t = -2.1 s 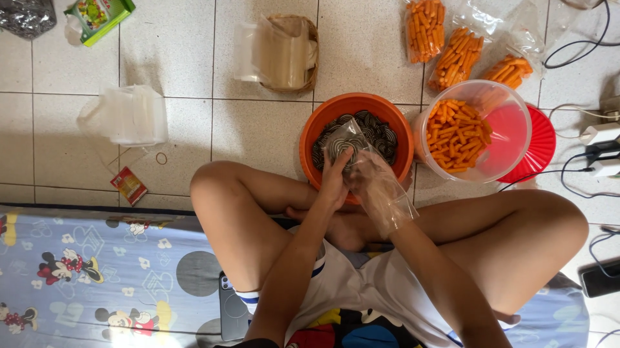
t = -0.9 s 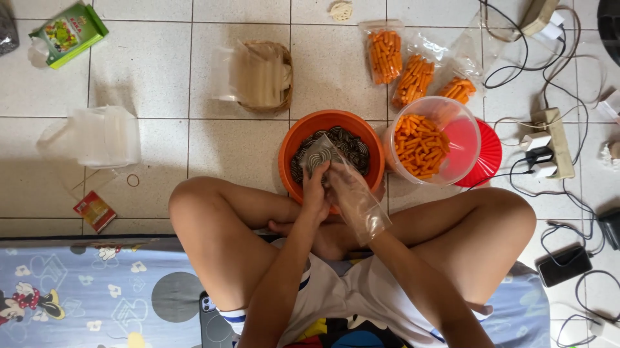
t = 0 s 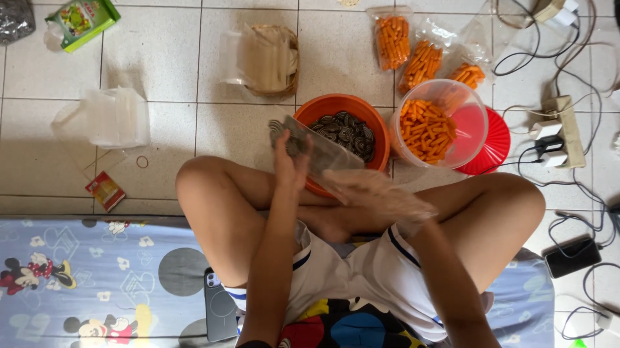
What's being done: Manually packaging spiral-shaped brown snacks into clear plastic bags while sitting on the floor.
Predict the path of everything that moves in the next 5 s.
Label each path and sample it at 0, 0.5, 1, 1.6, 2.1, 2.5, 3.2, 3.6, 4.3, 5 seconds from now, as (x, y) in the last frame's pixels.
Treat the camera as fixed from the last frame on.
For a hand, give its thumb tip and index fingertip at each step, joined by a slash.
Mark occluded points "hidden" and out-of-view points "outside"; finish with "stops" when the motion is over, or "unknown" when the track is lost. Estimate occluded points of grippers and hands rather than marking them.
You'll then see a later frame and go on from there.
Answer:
clear plastic bag of spiral snacks: (315, 155) (300, 140) (294, 139) (300, 137) (299, 142) (309, 148) (323, 157) (322, 158) (328, 156) (332, 161)
brown spiral snack pieces: hidden hidden hidden hidden (349, 144) (363, 157) (330, 157) (312, 160) hidden hidden
left hand: (287, 129)/(291, 131) (263, 124)/(269, 129) (255, 122)/(262, 129) (261, 120)/(268, 127) (264, 128)/(269, 134) (273, 132)/(277, 136) (296, 136)/(293, 136) (296, 135)/(279, 140) (315, 128)/(290, 135) (319, 136)/(298, 138)
right hand: (343, 181)/(333, 165) (356, 155)/(357, 133) (365, 148)/(362, 136) (366, 156)/(363, 147) (356, 148)/(350, 137) (365, 166)/(368, 160) (348, 179)/(339, 153) (336, 178)/(324, 159) (320, 183)/(313, 171) (321, 185)/(317, 163)

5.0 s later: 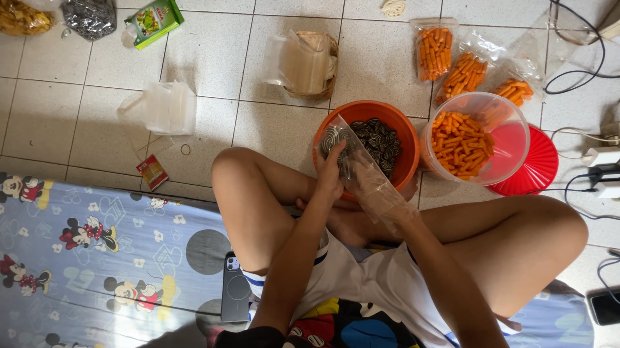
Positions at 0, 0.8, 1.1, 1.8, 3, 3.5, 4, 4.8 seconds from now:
clear plastic bag of spiral snacks: (356, 161) (361, 163) (359, 159) (358, 160) (356, 168) (357, 172) (360, 173) (364, 175)
left hand: (345, 135)/(325, 137) (351, 138)/(335, 141) (344, 136)/(335, 139) (338, 136)/(334, 140) (334, 134)/(327, 142) (338, 136)/(324, 156) (347, 140)/(327, 155) (349, 143)/(347, 159)
right hand: (342, 184)/(341, 162) (348, 179)/(352, 153) (349, 183)/(344, 165) (350, 185)/(349, 171) (346, 196)/(335, 177) (342, 192)/(334, 175) (347, 189)/(338, 175) (389, 202)/(378, 193)

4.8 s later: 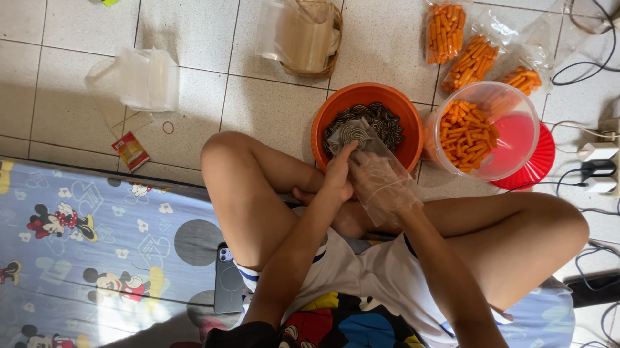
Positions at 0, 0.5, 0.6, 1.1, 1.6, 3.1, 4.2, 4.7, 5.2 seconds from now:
clear plastic bag of spiral snacks: (369, 167) (365, 161) (365, 161) (339, 135) (328, 129) (332, 143) (326, 138) stops
left hand: (359, 134)/(352, 148) (358, 133)/(360, 147) (357, 132)/(358, 150) (318, 115)/(325, 121) (302, 108)/(311, 114) (308, 124)/(316, 126) (299, 119)/(306, 124) stops
right hand: (392, 195)/(382, 185) (364, 178)/(350, 170) (364, 177)/(350, 170) (378, 173)/(359, 167) (379, 149)/(380, 139) (368, 185)/(378, 180) (378, 149)/(384, 128) (386, 169)/(387, 170) (378, 166)/(379, 156)

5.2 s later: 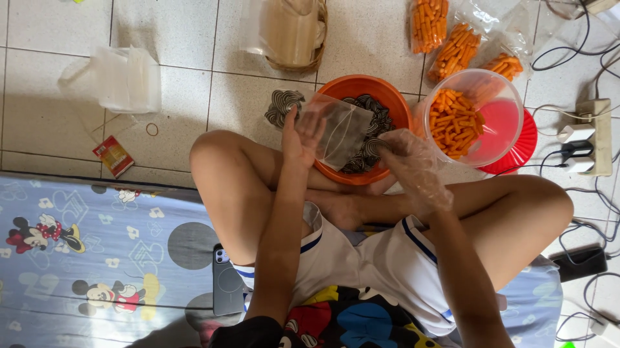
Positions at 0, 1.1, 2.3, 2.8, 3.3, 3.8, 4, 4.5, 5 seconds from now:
clear plastic bag of spiral snacks: (323, 126) (333, 128) (359, 141) (376, 151) (375, 153) (369, 152) (364, 152) (344, 136) (304, 138)
brown spiral snack pieces: (373, 147) (366, 149) (339, 118) hidden hidden hidden hidden hidden hidden
left hand: (296, 106)/(303, 112) (309, 109)/(312, 112) (351, 116)/(348, 127) (341, 112)/(355, 114) (342, 117)/(363, 119) (334, 116)/(355, 125) (330, 116)/(354, 128) (319, 108)/(329, 116) (268, 101)/(296, 96)
right hand: (376, 150)/(376, 140) (370, 149)/(371, 136) (356, 148)/(343, 128) (397, 149)/(381, 141) (415, 169)/(396, 167) (414, 167)/(396, 172) (395, 138)/(374, 144) (398, 115)/(385, 117) (370, 111)/(373, 100)

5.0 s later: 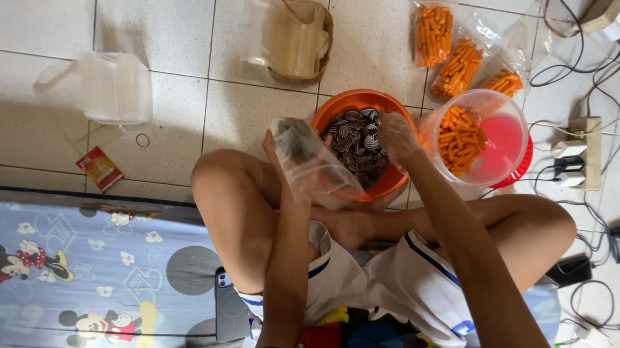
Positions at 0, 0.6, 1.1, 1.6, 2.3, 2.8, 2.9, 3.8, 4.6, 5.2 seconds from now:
clear plastic bag of spiral snacks: (312, 162) (325, 153) (326, 150) (347, 160) (365, 180) (369, 173) (368, 171) (340, 159) (324, 146) (328, 160)
brown spiral snack pieces: hidden hidden (372, 119) (382, 195) (357, 170) hidden hidden hidden hidden hidden
left hand: (275, 124)/(305, 118) (303, 125)/(310, 128) (299, 123)/(307, 125) (317, 131)/(309, 133) (357, 145)/(324, 137) (351, 141)/(324, 139) (346, 135)/(323, 136) (353, 145)/(329, 153) (310, 140)/(331, 137) (311, 150)/(335, 157)
right hand: (375, 129)/(377, 116) (371, 116)/(374, 116) (373, 125)/(376, 121) (379, 216)/(382, 199) (385, 219)/(386, 201) (392, 189)/(390, 176) (390, 187)/(388, 174) (338, 168)/(330, 156) (354, 180)/(351, 165) (376, 161)/(382, 161)

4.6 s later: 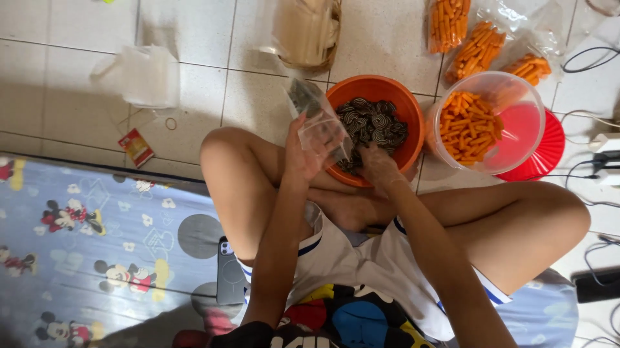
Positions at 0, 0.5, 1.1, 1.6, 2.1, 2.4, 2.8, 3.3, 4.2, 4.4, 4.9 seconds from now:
clear plastic bag of spiral snacks: (318, 118) (317, 129) (319, 127) (332, 115) (346, 122) (356, 133) (357, 136) (344, 124) (308, 102) (312, 103) (325, 117)
brown spiral snack pieces: hidden hidden hidden hidden hidden hidden hidden hidden hidden (352, 138) (337, 160)
left hand: (302, 110)/(326, 111) (300, 117)/(325, 127) (303, 118)/(329, 119) (319, 107)/(338, 107) (351, 122)/(333, 113) (357, 123)/(329, 118) (369, 130)/(358, 125) (348, 110)/(346, 112) (298, 93)/(312, 93) (303, 93)/(317, 93) (321, 105)/(308, 109)
right hand: (362, 164)/(360, 149) (384, 145)/(390, 145) (351, 158)/(354, 156) (378, 156)/(374, 152) (370, 140)/(364, 134) (385, 129)/(379, 124) (368, 134)/(358, 126) (352, 140)/(339, 131) (340, 151)/(351, 146) (358, 136)/(356, 129) (337, 167)/(334, 151)

